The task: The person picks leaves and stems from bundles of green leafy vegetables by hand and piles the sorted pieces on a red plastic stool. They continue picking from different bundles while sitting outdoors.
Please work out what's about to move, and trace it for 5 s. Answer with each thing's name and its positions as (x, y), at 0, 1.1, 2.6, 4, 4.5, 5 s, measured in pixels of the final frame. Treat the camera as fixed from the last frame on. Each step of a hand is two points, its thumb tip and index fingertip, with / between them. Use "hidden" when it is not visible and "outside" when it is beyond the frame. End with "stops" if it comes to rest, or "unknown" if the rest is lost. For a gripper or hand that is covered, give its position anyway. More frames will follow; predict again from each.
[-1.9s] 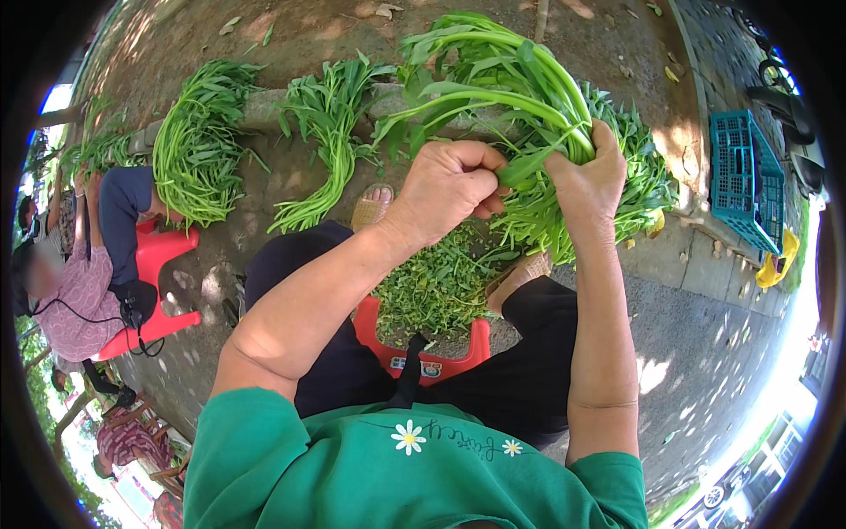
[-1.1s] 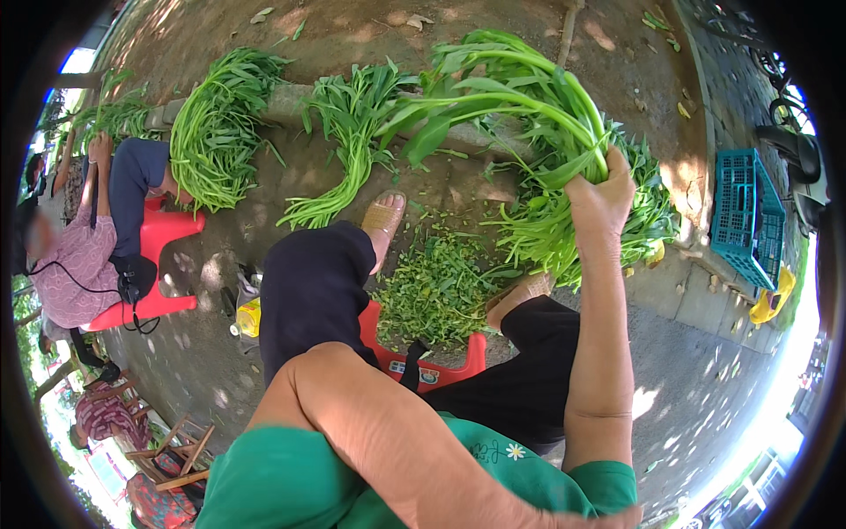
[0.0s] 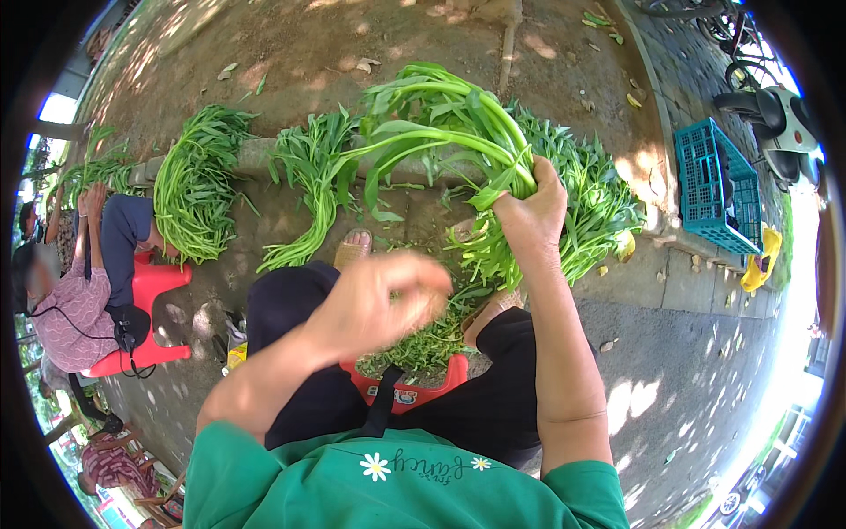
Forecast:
left hand: (436, 308)/(449, 288) (453, 210)/(466, 203) (467, 198)/(467, 188) (441, 259)/(434, 262) (474, 223)/(471, 199) (468, 185)/(471, 175)
right hand: (494, 187)/(515, 164) (491, 181)/(508, 161) (484, 177)/(504, 157) (493, 166)/(512, 155) (491, 173)/(510, 156) (482, 181)/(501, 159)

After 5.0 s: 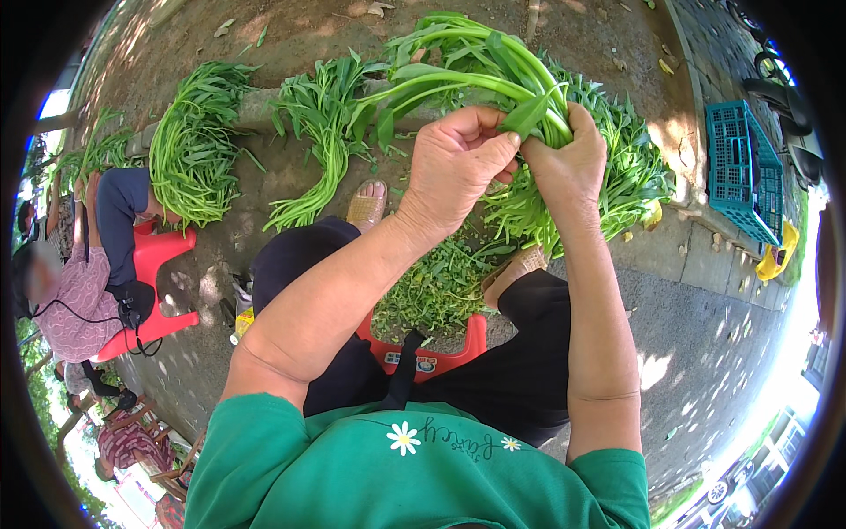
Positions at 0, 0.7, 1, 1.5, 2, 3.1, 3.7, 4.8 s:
left hand: (519, 138)/(520, 126) (495, 148)/(509, 144) (490, 183)/(504, 182) (514, 171)/(504, 145) (509, 144)/(518, 142) (491, 217)/(492, 213) (518, 144)/(519, 136) (467, 129)/(471, 128)

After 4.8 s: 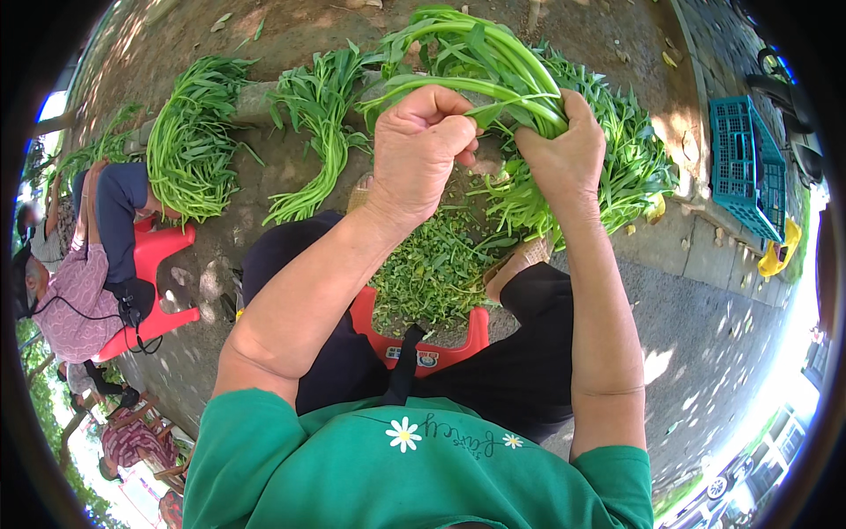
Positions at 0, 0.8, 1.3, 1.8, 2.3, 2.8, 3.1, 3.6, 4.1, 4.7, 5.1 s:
bunch of water spinach stalks: (492, 63) (492, 64) (485, 70) (488, 69) (488, 69) (498, 64) (488, 65) (490, 75) (482, 84) (478, 85) (485, 84)
left hand: (470, 120)/(474, 119) (525, 149)/(515, 135) (512, 120)/(509, 120) (483, 121)/(499, 130) (469, 133)/(487, 135) (499, 201)/(494, 185) (526, 131)/(507, 93) (486, 113)/(485, 99) (476, 133)/(474, 123) (462, 137)/(463, 127) (464, 133)/(464, 127)
right hand: (526, 125)/(548, 96) (524, 125)/(550, 94) (511, 122)/(538, 99) (518, 124)/(541, 96) (520, 126)/(542, 93) (526, 123)/(550, 93) (511, 130)/(539, 98) (512, 133)/(536, 97) (513, 136)/(530, 99) (514, 133)/(529, 97) (519, 131)/(536, 97)

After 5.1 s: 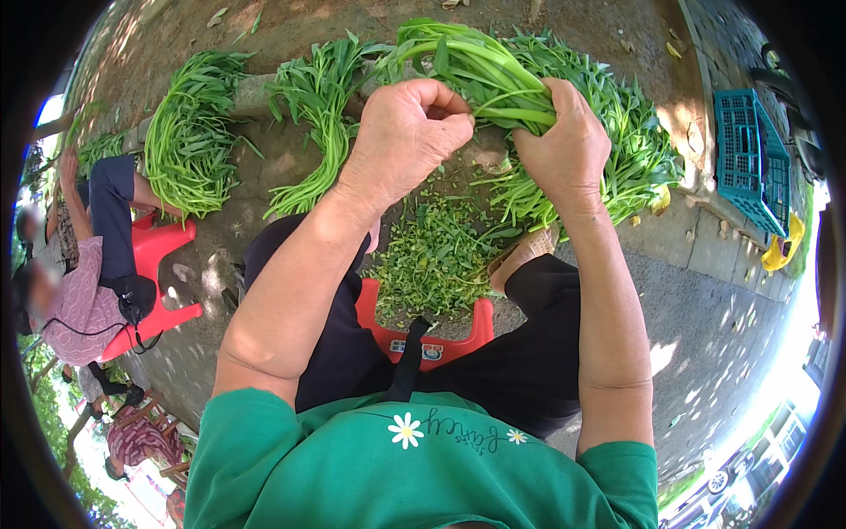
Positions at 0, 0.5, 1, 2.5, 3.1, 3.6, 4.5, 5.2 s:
bunch of water spinach stalks: (489, 71) (501, 60) (495, 70) (505, 77) (507, 79) (505, 80) (508, 85) (513, 93)
left hand: (469, 122)/(468, 116) (487, 136)/(476, 143) (487, 105)/(485, 81) (490, 99)/(487, 82) (496, 95)/(496, 90) (490, 92)/(492, 93) (498, 96)/(497, 79) (494, 91)/(489, 82)

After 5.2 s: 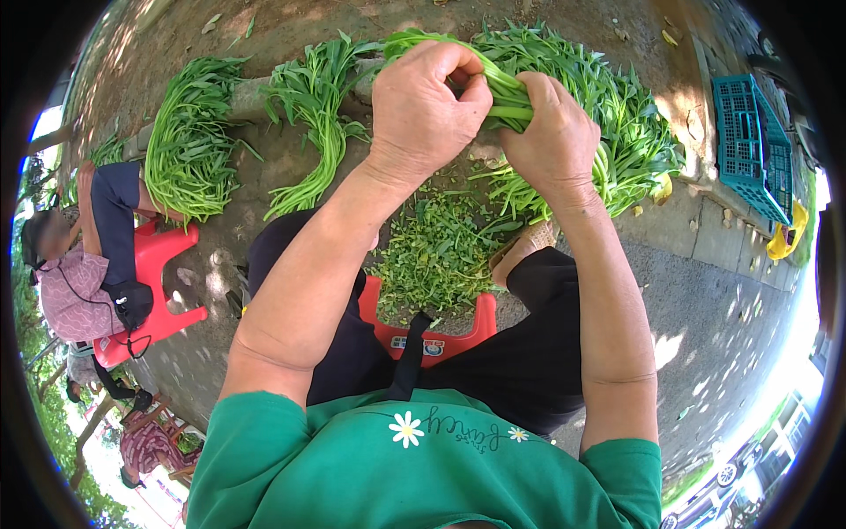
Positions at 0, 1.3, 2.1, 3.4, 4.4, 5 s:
bunch of water spinach stalks: (500, 82) (497, 98) (493, 92) (497, 120) (470, 59) (427, 49)
left hand: (479, 80)/(474, 72) (476, 91)/(483, 77) (474, 82)/(473, 77) (485, 96)/(492, 90) (509, 145)/(506, 113) (446, 49)/(465, 42)
right hand: (513, 118)/(522, 80) (514, 122)/(514, 88) (511, 121)/(517, 85) (507, 131)/(508, 105) (529, 112)/(543, 75) (493, 133)/(505, 73)

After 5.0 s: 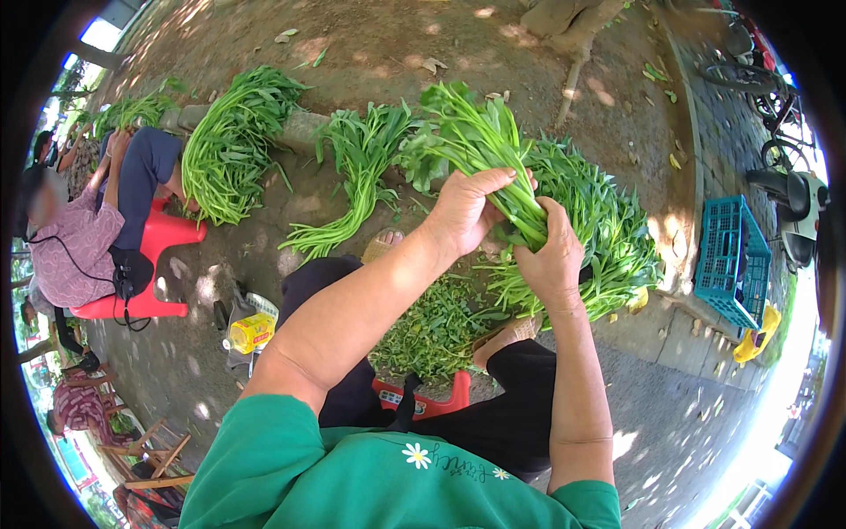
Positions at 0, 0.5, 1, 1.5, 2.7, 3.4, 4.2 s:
bunch of water spinach stalks: (492, 161) (475, 158) (479, 185) (487, 212) (520, 195) (520, 210) (502, 226)
left hand: (509, 170)/(521, 166) (455, 143)/(486, 134) (454, 142)/(497, 147) (477, 149)/(505, 158) (509, 193)/(522, 189) (529, 232)/(534, 219) (497, 225)/(530, 216)
right hand: (518, 241)/(541, 197) (522, 235)/(545, 189) (519, 243)/(506, 201) (481, 265)/(477, 216) (504, 254)/(525, 217) (499, 247)/(520, 209) (545, 215)/(548, 195)

